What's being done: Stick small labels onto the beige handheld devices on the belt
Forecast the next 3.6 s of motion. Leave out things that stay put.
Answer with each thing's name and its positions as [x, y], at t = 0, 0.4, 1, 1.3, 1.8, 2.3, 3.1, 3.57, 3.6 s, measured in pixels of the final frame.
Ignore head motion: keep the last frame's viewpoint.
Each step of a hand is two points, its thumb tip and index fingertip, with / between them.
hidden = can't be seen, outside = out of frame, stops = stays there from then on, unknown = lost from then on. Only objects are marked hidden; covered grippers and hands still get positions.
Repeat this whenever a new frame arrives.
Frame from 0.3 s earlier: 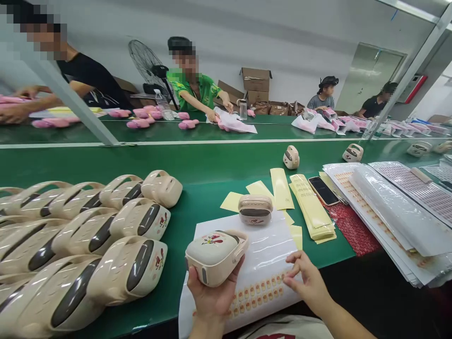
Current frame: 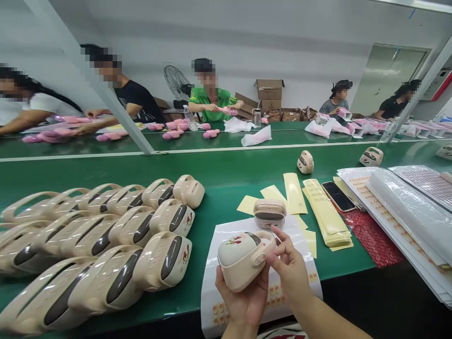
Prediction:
beige handheld device with handle: [244, 259] [243, 259] [242, 259] [245, 259] [228, 260] [237, 258] [262, 286] stops
left hand: [221, 265]/[234, 243] [224, 262]/[234, 245] [227, 264]/[244, 240] [231, 267]/[242, 240] [202, 271]/[219, 244] [216, 269]/[227, 247] [264, 313]/[261, 258] [260, 319]/[256, 258] [260, 319]/[256, 258]
right hand: [267, 254]/[271, 260] [261, 255]/[268, 264] [266, 261]/[261, 264] [260, 256]/[270, 229] [302, 299]/[292, 282] [297, 294]/[299, 298] [272, 274]/[270, 279] stops

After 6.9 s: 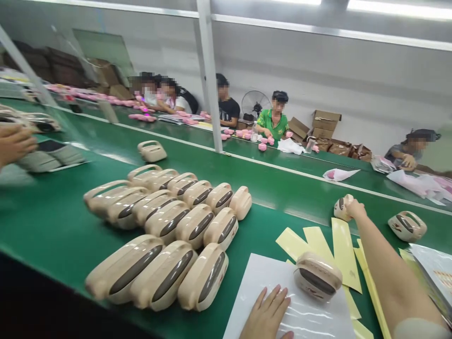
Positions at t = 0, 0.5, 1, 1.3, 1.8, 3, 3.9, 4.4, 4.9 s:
beige handheld device with handle: [344, 208] [359, 215] stops
beige handheld device with handle: [203, 277] [204, 281] [279, 334] outside [274, 315] [289, 330] [293, 333] outside [280, 327]
white sheet of orange stickers: [293, 309] [293, 309] [293, 309] [293, 309] [293, 309] [293, 309] [293, 309] [293, 309] outside
left hand: [288, 334]/[293, 301] [285, 324]/[292, 308] outside/[268, 304] [260, 329]/[284, 311] [251, 307]/[266, 287] [263, 321]/[278, 297] [268, 326]/[283, 307] [274, 331]/[287, 311] [256, 322]/[276, 291]
right hand: [340, 201]/[344, 198] [206, 268]/[200, 267] [277, 290]/[287, 307] [327, 311]/[314, 305] outside outside outside outside/[323, 305] outside

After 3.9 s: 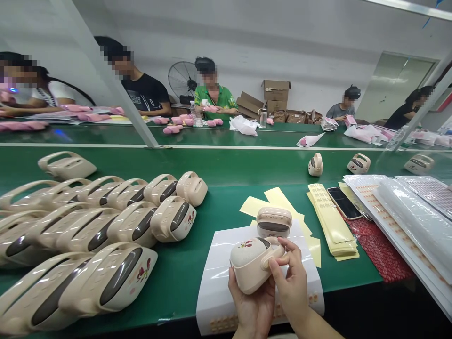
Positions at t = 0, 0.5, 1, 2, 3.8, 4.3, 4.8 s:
beige handheld device with handle: [256, 263] [256, 266] [247, 265] [274, 291] [274, 298] [307, 201] [294, 163]
white sheet of orange stickers: [258, 287] [258, 287] [267, 283] [249, 265] stops
left hand: [236, 268]/[246, 251] [240, 268]/[246, 250] [225, 271]/[241, 244] [267, 328]/[265, 268] [274, 334]/[268, 273] unknown
right hand: [273, 262]/[272, 269] [267, 264]/[276, 235] [322, 296]/[317, 273] [277, 275]/[278, 278] [272, 265]/[266, 254] [316, 181]/[320, 186] [293, 156]/[295, 156]

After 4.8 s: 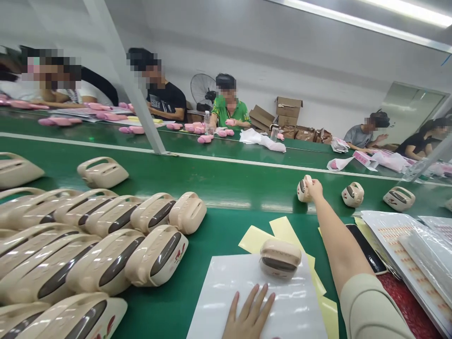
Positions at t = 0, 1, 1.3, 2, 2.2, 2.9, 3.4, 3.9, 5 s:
beige handheld device with handle: [306, 189] [319, 195] stops
beige handheld device with handle: [81, 319] [84, 329] outside outside [242, 323] [236, 326] [252, 322] [248, 323] [243, 325]
white sheet of orange stickers: [258, 299] [262, 322] outside stops
right hand: [306, 181]/[308, 180] [271, 333]/[261, 310] outside/[243, 327] [298, 331]/[291, 303] outside/[305, 304] outside [299, 330]/[304, 328] [279, 334]/outside [297, 325]/[292, 314]

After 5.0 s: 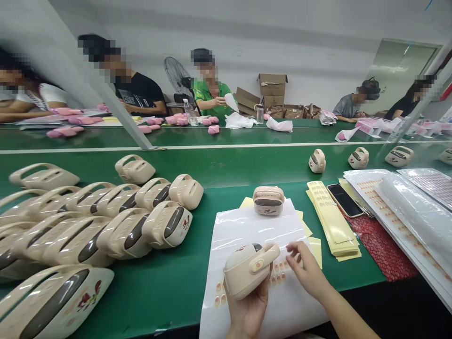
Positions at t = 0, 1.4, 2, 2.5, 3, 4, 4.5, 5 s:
beige handheld device with handle: [249, 269] [255, 276] [263, 285] [261, 285] [261, 286] hidden hidden [253, 262]
left hand: [232, 269]/[244, 251] [260, 308]/[249, 255] [265, 314]/[262, 259] stops
right hand: [288, 258]/[284, 252] [281, 263]/[284, 261] [267, 275]/[266, 277] [265, 276]/[266, 279] [266, 274]/[265, 279] [333, 197]/[334, 195] [333, 201]/[334, 201] [332, 199]/[333, 200]

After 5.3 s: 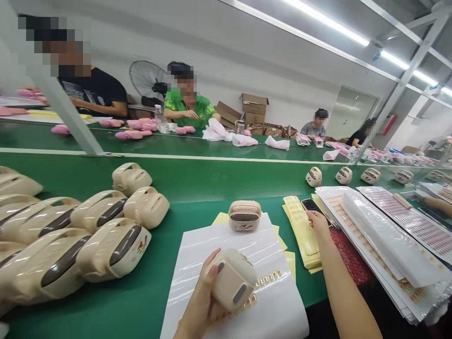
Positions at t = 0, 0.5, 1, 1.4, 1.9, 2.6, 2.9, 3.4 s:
beige handheld device with handle: [232, 280] [240, 273] [239, 274] [238, 274] [231, 283] [239, 267] [269, 170] [272, 177]
left hand: [215, 256]/[220, 249] [229, 254]/[229, 246] [228, 255]/[229, 247] [228, 254]/[228, 247] [206, 263]/[218, 257] [213, 294]/[233, 243] [221, 236]/[222, 233] [225, 239]/[226, 244]
right hand: [302, 209]/[301, 212] [247, 268]/[250, 272] [246, 269]/[248, 275] [247, 275]/[245, 281] [306, 213]/[310, 219] [263, 241]/[260, 255] [281, 169]/[280, 175] [271, 174]/[274, 174]

